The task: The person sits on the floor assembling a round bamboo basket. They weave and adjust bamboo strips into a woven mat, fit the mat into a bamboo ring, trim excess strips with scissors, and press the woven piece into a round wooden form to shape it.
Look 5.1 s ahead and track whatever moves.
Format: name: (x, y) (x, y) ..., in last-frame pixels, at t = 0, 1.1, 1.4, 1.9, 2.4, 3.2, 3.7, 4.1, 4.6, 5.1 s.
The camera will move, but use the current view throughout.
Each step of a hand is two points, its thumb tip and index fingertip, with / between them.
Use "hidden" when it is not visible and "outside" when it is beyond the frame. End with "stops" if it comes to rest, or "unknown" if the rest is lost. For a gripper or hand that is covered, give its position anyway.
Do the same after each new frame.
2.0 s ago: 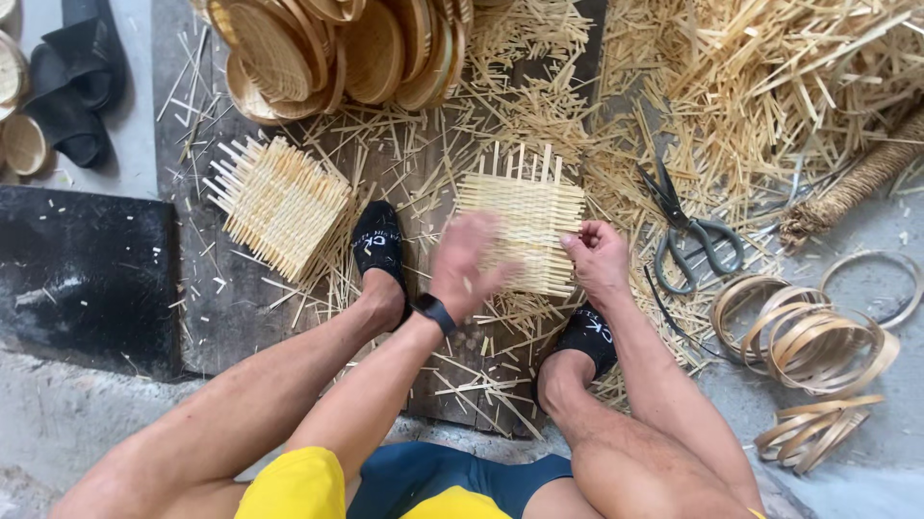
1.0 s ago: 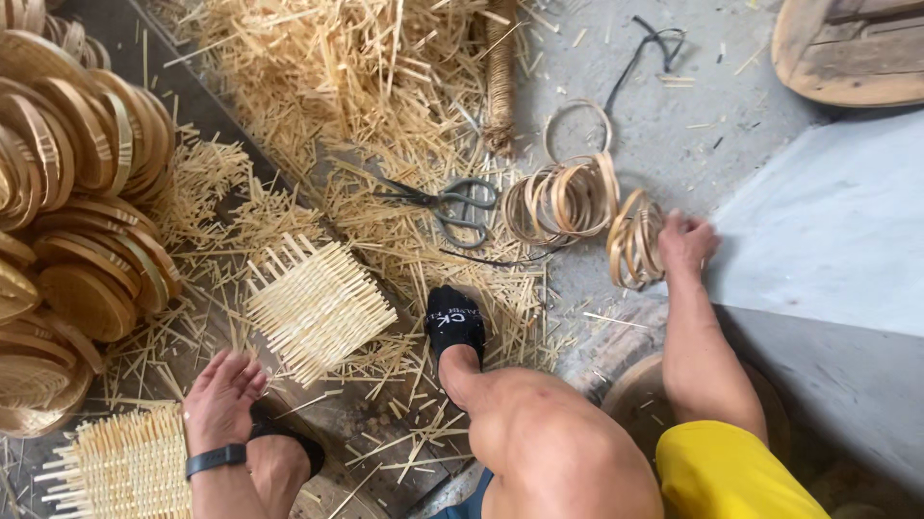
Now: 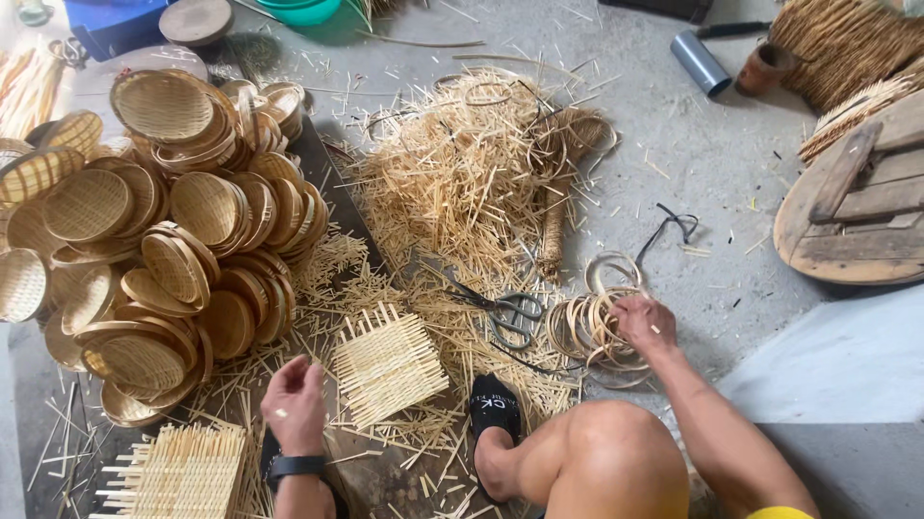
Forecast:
bamboo ring: hidden (416, 408) (422, 402) (389, 381) (391, 376) (380, 354) (391, 356) (392, 356) stops
bunch of bamboo rings: (612, 329) (626, 317) stops
left hand: (316, 366)/(307, 359) (323, 332)/(354, 377) (328, 333)/(359, 372) (337, 342)/(339, 358) (358, 345)/(349, 360) (325, 326)/(346, 335) (359, 361)/(350, 346) (362, 359)/(354, 355) (367, 362)/(356, 357) (373, 370)/(364, 366)
right hand: (611, 305)/(612, 306) (372, 368)/(372, 363) (370, 361)/(374, 356) (395, 316)/(389, 334) (388, 332)/(416, 351) (405, 307)/(404, 325) (415, 336)/(415, 329) (417, 337)/(417, 331) (416, 331)/(417, 331) (411, 337)/(412, 330)

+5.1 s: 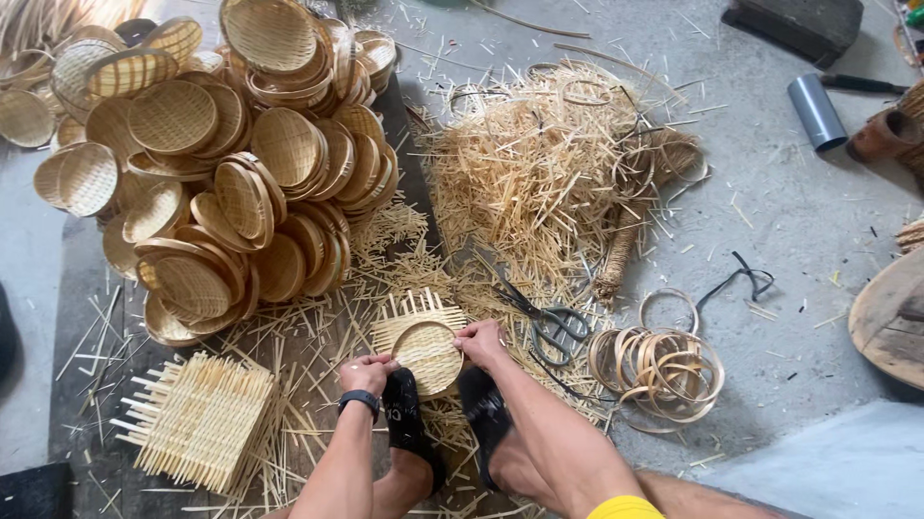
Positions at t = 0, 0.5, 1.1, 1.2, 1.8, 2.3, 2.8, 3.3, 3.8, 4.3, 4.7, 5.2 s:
woven bamboo mat: (423, 350) (423, 350) (444, 350) (445, 349) (449, 349) (444, 356) (442, 364) hidden hidden hidden hidden hidden
large metal scissors: (539, 317) (539, 317) (539, 317) (539, 317) (539, 317) (539, 317) (539, 317) (539, 317) (541, 329) (508, 339) stops
round wooden form: hidden hidden hidden hidden hidden hidden hidden (438, 354) (444, 335) (450, 349) (447, 347) (454, 352)
left hand: (399, 361)/(390, 355) (404, 349)/(392, 339) (429, 312)/(432, 305) (430, 311)/(431, 305) (431, 308)/(429, 312) (436, 309)/(429, 323) (436, 313)/(436, 320) (447, 393)/(450, 384) (461, 362)/(443, 322) (468, 371)/(435, 331) (467, 364)/(446, 326) (460, 376)/(457, 333)
right hand: (445, 339)/(448, 332) (450, 350)/(458, 367) (438, 378)/(442, 375) (441, 380)/(442, 381) (436, 381)/(437, 393) (457, 329)/(465, 332) (464, 318)/(480, 331) (570, 334)/(576, 330) (542, 364)/(546, 354) (518, 360)/(535, 338) (523, 343)/(536, 331) (523, 349)/(535, 334)

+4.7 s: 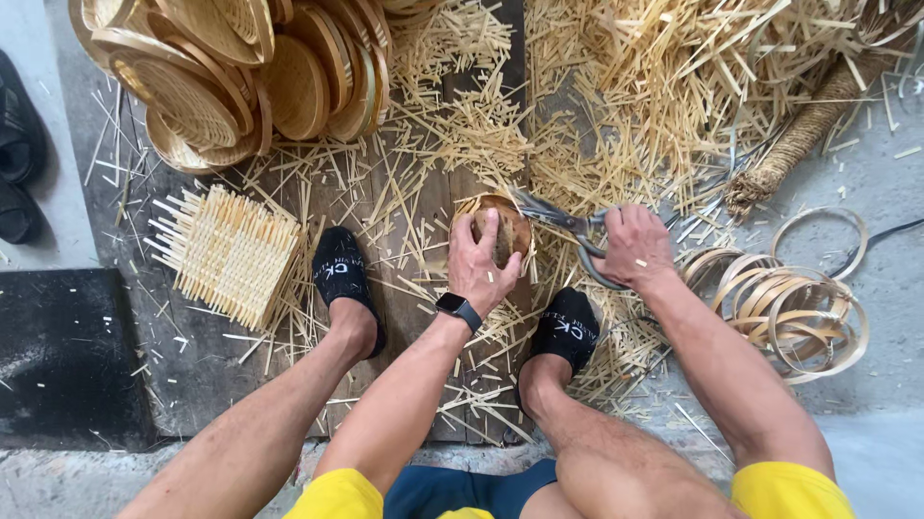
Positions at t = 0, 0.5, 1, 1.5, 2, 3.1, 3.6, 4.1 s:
large metal scissors: (576, 228) (569, 231) (563, 228) (578, 225) (578, 224) (567, 223) (580, 218) (634, 200)
round wooden form: (494, 232) (502, 239) (489, 236) (489, 230) (491, 231) (490, 230) (491, 235) (499, 253)
left hand: (515, 256)/(498, 207) (503, 268)/(511, 218) (491, 265)/(500, 218) (498, 263)/(493, 218) (504, 255)/(475, 208) (510, 259)/(510, 215) (493, 274)/(518, 233) (484, 222)/(478, 210)
right hand: (592, 240)/(615, 229) (590, 246)/(612, 232) (594, 231)/(603, 222) (600, 224)/(612, 221) (589, 239)/(611, 217) (592, 229)/(610, 229) (610, 234)/(623, 237) (537, 239)/(546, 224)

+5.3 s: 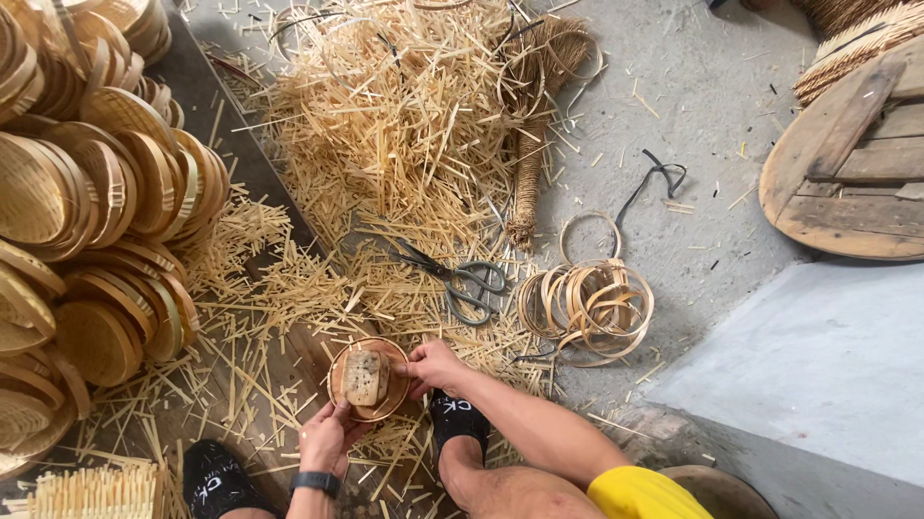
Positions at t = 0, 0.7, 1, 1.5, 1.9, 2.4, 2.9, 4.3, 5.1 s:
woven bamboo mat: hidden (364, 360) (339, 366) (297, 377) hidden hidden hidden hidden hidden
bamboo ring: hidden (367, 363) (341, 368) (297, 377) hidden hidden hidden hidden hidden
round wooden form: (368, 379) (388, 371) (383, 376) (401, 351) (391, 347) (360, 350) (356, 346) hidden hidden
woven bamboo mat: hidden hidden hidden hidden hidden (67, 513) (72, 496) (335, 368) (342, 378)
woven bamboo mat: hidden hidden hidden hidden hidden hidden hidden (225, 382) (80, 486)
left hand: (341, 401)/(352, 397) (359, 388)/(344, 381) (349, 337)/(352, 333) (265, 325)/(279, 353) (288, 319)/(305, 343) (177, 438)/(153, 404) (159, 504)/(113, 507) (205, 416)/(198, 430) (74, 508)/outside
right hand: (389, 365)/(400, 369) (389, 359)/(385, 364) (371, 362)/(381, 358) (418, 337)/(395, 338) (409, 336)/(386, 333) (369, 347)/(375, 342) (395, 330)/(398, 344) (375, 343)/(375, 329) (371, 348)/(374, 332)

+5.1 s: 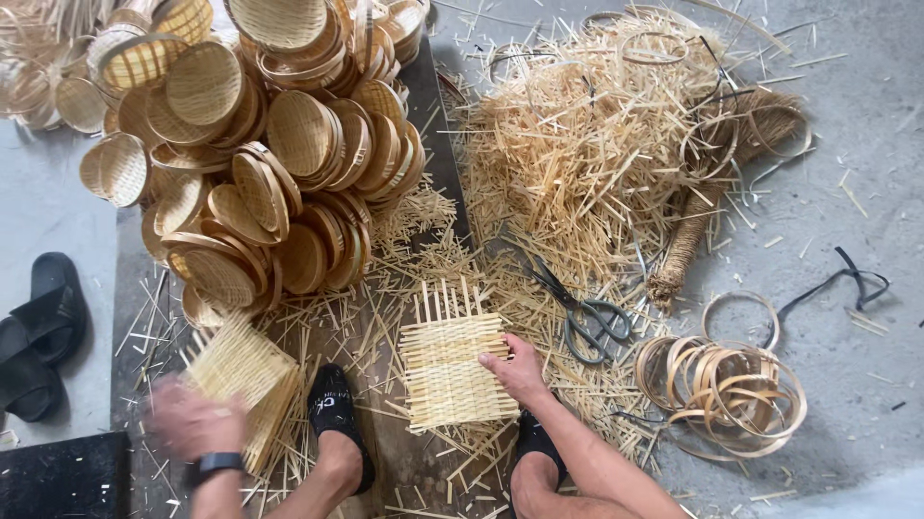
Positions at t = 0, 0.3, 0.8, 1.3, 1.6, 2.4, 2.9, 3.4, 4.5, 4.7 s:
bunch of bamboo rings: (742, 401) (742, 401) (742, 401) (837, 482) (839, 499) (783, 434) stops
bamboo ring: hidden hidden hidden hidden hidden outside (679, 383) (522, 387) (490, 461) (430, 322)
left hand: (238, 386)/(200, 387) (426, 375)/(417, 370) (410, 385)/(400, 383) (391, 376)/(357, 372) (349, 376)/(318, 375) (348, 369)/(329, 369) (452, 362)/(451, 332) (427, 385)/(453, 378) (405, 331)/(426, 394) (360, 306)/(390, 320)
right hand: (482, 357)/(487, 343) (476, 359)/(487, 343) (489, 357)/(513, 336) (764, 415)/(836, 439) (761, 451)/(781, 453) (714, 506)/(705, 504) (755, 377)/(709, 371) (519, 324)/(499, 325) (427, 390)/(445, 386) (490, 299)/(469, 306)

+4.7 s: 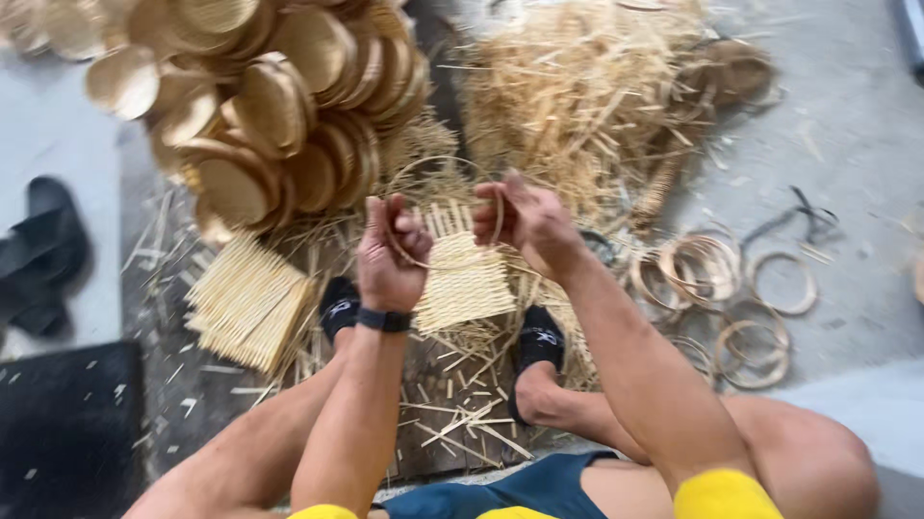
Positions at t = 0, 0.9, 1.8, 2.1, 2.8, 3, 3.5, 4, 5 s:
woven bamboo mat: (459, 280) (459, 280) (459, 280) (459, 280) (459, 280) (459, 280) (468, 278) (464, 278) (457, 242)
bamboo ring: (443, 213) (445, 254) (456, 284) (457, 282) (460, 280) (464, 279) (470, 281) (465, 284) hidden
left hand: (380, 200)/(408, 213) (402, 216)/(407, 229) (424, 281)/(419, 273) (425, 276)/(421, 269) (429, 267)/(423, 271) (429, 256)/(425, 260) (467, 239)/(463, 246) (471, 233)/(461, 248) (473, 292)/(449, 253)
right hand: (498, 189)/(479, 199) (480, 230)/(477, 240) (485, 270)/(487, 266) (486, 266)/(487, 263) (485, 266)/(489, 262) (488, 262)/(495, 275) (465, 313)/(465, 328) (477, 255)/(484, 265) (568, 282)/(582, 256)

